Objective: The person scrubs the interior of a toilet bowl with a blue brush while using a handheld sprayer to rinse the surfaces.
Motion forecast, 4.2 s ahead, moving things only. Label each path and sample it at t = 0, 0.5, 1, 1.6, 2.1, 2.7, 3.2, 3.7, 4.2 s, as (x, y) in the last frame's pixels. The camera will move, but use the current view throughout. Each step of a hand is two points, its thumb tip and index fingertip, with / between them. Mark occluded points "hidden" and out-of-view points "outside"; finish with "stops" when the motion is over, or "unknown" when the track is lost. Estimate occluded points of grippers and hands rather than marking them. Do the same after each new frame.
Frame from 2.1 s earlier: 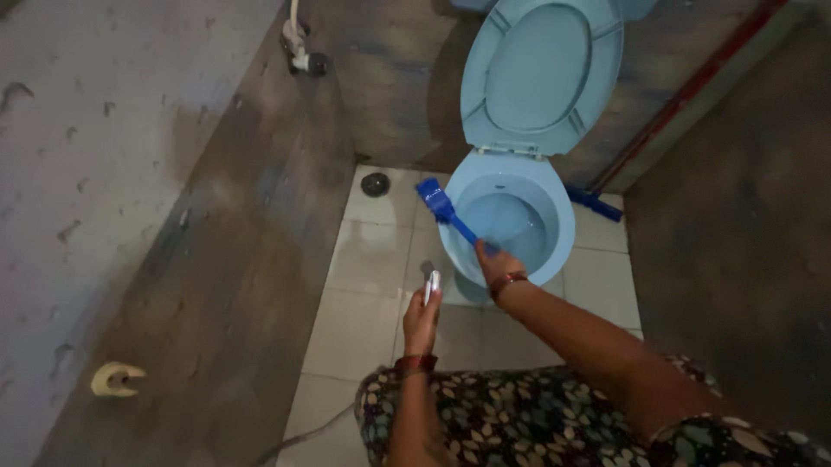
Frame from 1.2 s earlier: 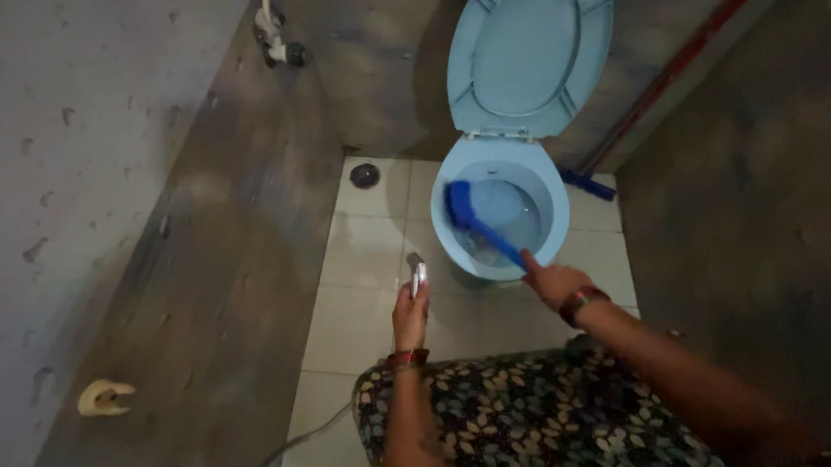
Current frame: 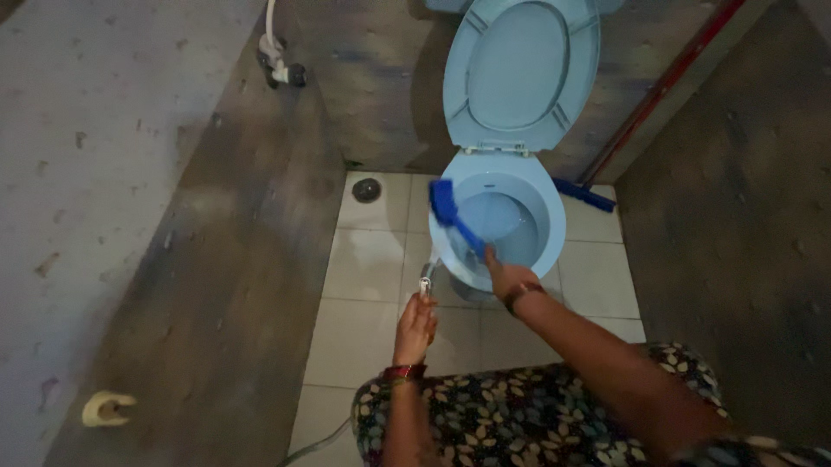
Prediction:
blue toilet brush: (456, 221) (472, 205) (487, 211) (463, 201) (543, 196) (548, 275) (443, 244) (538, 212) (489, 297)
chrome handheld sprayer: (426, 282) (422, 285) (454, 273) (473, 272) (490, 281) (479, 297) (429, 288) (444, 279) (482, 296)
left hand: (423, 297)/(435, 303) (423, 299)/(430, 303) (449, 292)/(456, 282) (467, 287)/(474, 286) (480, 295)/(485, 300) (471, 308)/(474, 314) (425, 302)/(434, 304) (438, 297)/(448, 299) (472, 313)/(478, 315)
right hand: (504, 277)/(493, 248) (500, 237)/(507, 256) (518, 260)/(513, 235) (511, 246)/(495, 223) (581, 245)/(571, 221) (584, 345)/(583, 310) (489, 296)/(479, 270) (573, 259)/(565, 234) (521, 367)/(521, 332)

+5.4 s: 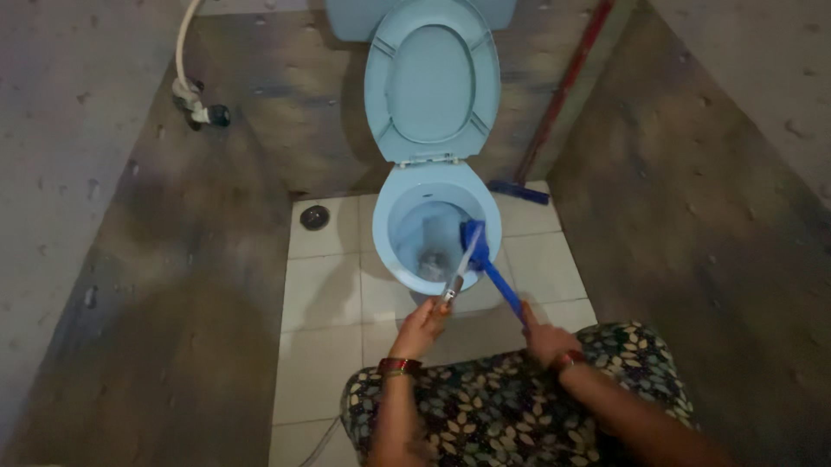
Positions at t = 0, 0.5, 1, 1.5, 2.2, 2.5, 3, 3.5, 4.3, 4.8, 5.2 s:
blue toilet brush: (490, 269) (422, 286) (410, 221) (489, 267) (412, 208) (425, 263) (497, 213) (407, 223) (417, 205) (492, 214) (512, 274)
chrome handheld sprayer: (451, 292) (410, 305) (391, 300) (401, 290) (391, 289) (387, 300) (397, 296) (393, 288) (388, 283) (393, 287) (393, 295)
left hand: (445, 306)/(445, 298) (405, 322)/(409, 330) (391, 316)/(393, 308) (403, 305)/(406, 303) (376, 298)/(396, 297) (374, 303)/(393, 303) (393, 304)/(399, 302) (388, 304)/(390, 297) (384, 299)/(383, 293) (393, 302)/(391, 296) (396, 306)/(388, 303)
right hand: (527, 331)/(526, 300) (471, 343)/(464, 312) (443, 255)/(439, 239) (547, 321)/(532, 288) (445, 245)/(437, 228) (476, 312)/(461, 284) (533, 260)/(529, 235) (457, 259)/(438, 239) (446, 227)/(451, 228) (524, 249)/(521, 230) (550, 327)/(548, 295)

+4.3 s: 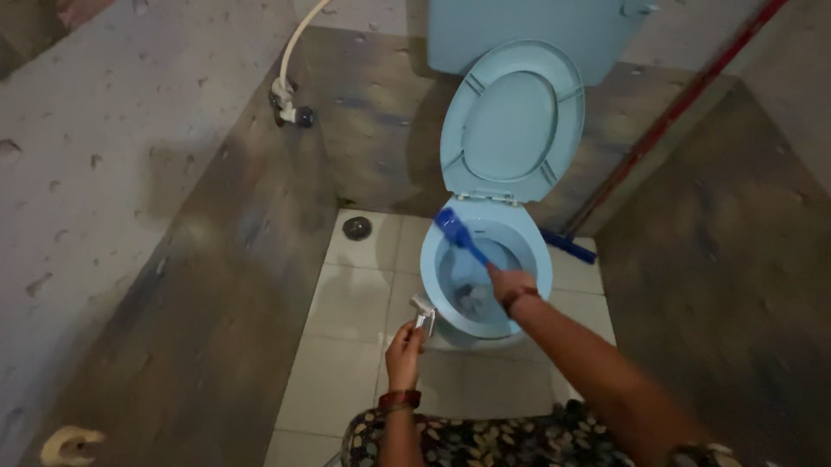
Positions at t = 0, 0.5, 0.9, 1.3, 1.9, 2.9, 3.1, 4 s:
blue toilet brush: (467, 243) (543, 267) (554, 334) (455, 313) (541, 261) (456, 247) (522, 240) (456, 308)
chrome handheld sprayer: (425, 315) (430, 322) (429, 330) (408, 322) (410, 323) (430, 319) (424, 316) (432, 313)
right hand: (493, 271)/(496, 272) (572, 310)/(571, 289) (588, 400)/(590, 364) (510, 376)/(497, 342) (569, 292)/(566, 284) (486, 283)/(487, 273) (546, 265)/(546, 257) (506, 365)/(493, 332)

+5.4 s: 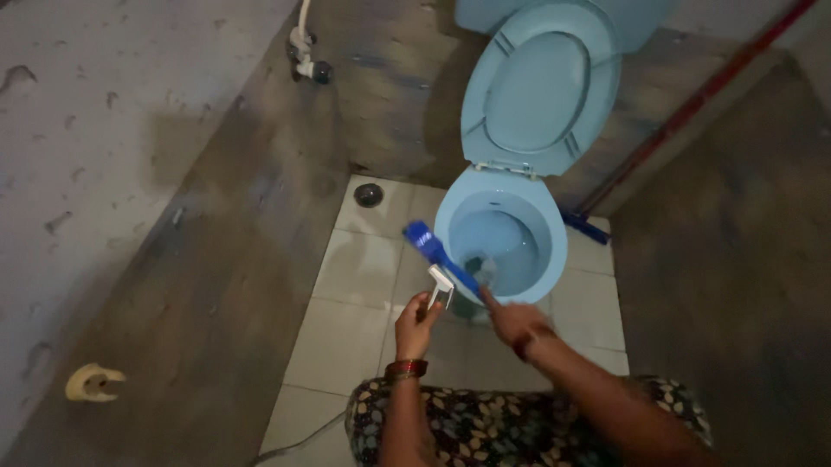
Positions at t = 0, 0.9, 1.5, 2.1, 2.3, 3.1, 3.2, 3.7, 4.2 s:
blue toilet brush: (447, 262) (552, 297) (462, 220) (566, 284) (506, 309) (545, 226) (547, 238) (527, 293) (478, 280)
chrome handheld sprayer: (440, 285) (441, 290) (427, 287) (440, 289) (442, 291) (426, 282) (432, 286) (421, 303) (414, 310)
left hand: (438, 303)/(431, 294) (439, 307)/(432, 299) (426, 301)/(421, 295) (438, 305)/(436, 297) (439, 305)/(436, 299) (426, 297)/(425, 290) (430, 298)/(428, 293) (419, 319)/(416, 308) (411, 325)/(405, 314)
right hand: (497, 310)/(488, 289) (586, 364)/(589, 329) (493, 254)/(493, 249) (583, 343)/(592, 315) (554, 385)/(546, 347) (568, 270)/(564, 247) (575, 283)/(575, 260) (583, 322)/(584, 313) (498, 317)/(502, 313)

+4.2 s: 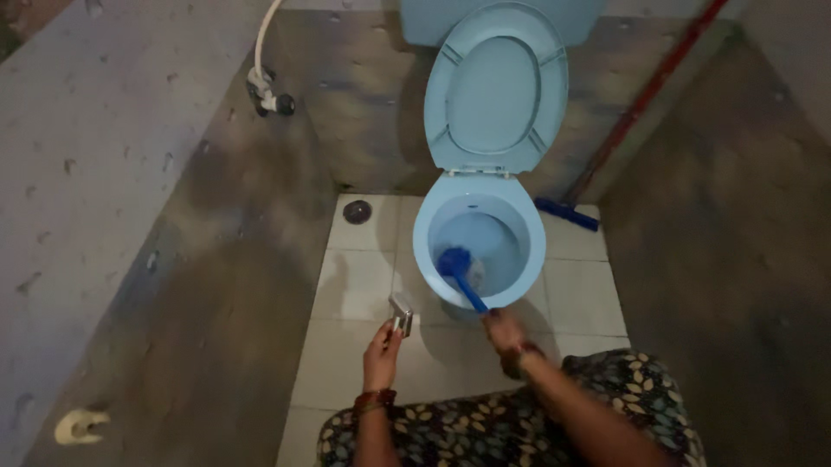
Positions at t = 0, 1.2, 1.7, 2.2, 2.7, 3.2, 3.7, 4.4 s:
blue toilet brush: (462, 280) (464, 225) (473, 223) (462, 220) (504, 212) (501, 211) (475, 220) (509, 211)
chrome handheld sprayer: (400, 317) (427, 301) (448, 294) (465, 289) stops
left hand: (398, 332)/(392, 322) (431, 321)/(425, 309) (456, 311)/(445, 295) (464, 308)/(455, 297) stops
right hand: (485, 314)/(490, 310) (506, 283)/(504, 262) (495, 283)/(495, 260) (498, 278)/(499, 256) (510, 276)/(516, 255) (505, 276)/(513, 252) (494, 283)/(498, 258) (515, 276)/(524, 254)

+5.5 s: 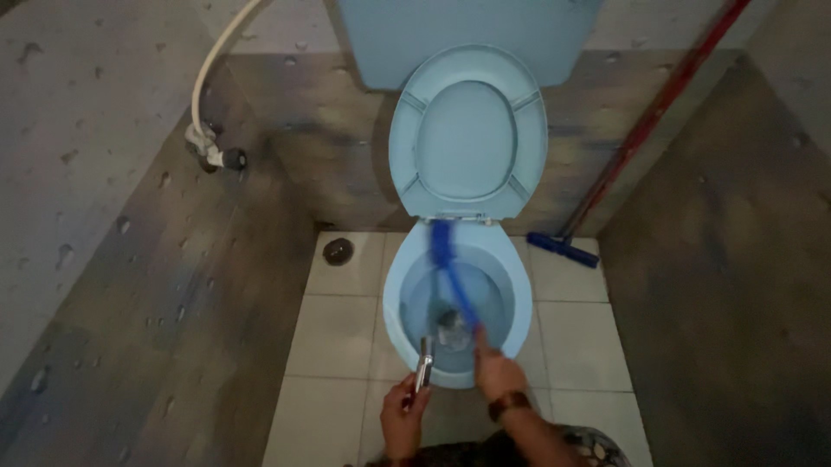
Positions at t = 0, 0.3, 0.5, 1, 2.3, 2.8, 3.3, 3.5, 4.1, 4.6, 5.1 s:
blue toilet brush: (453, 275) (483, 264) (436, 286) (434, 286) (421, 292) (416, 288) (421, 287) (491, 263) (459, 274) (443, 283) (424, 289)
right hand: (479, 353)/(480, 322) (495, 337)/(503, 309) (478, 361)/(476, 328) (480, 357)/(477, 328) (471, 364)/(468, 330) (472, 358)/(469, 328) (472, 357)/(469, 326) (509, 337)/(518, 309) (486, 348)/(489, 321) (479, 357)/(481, 325) (467, 360)/(469, 331)

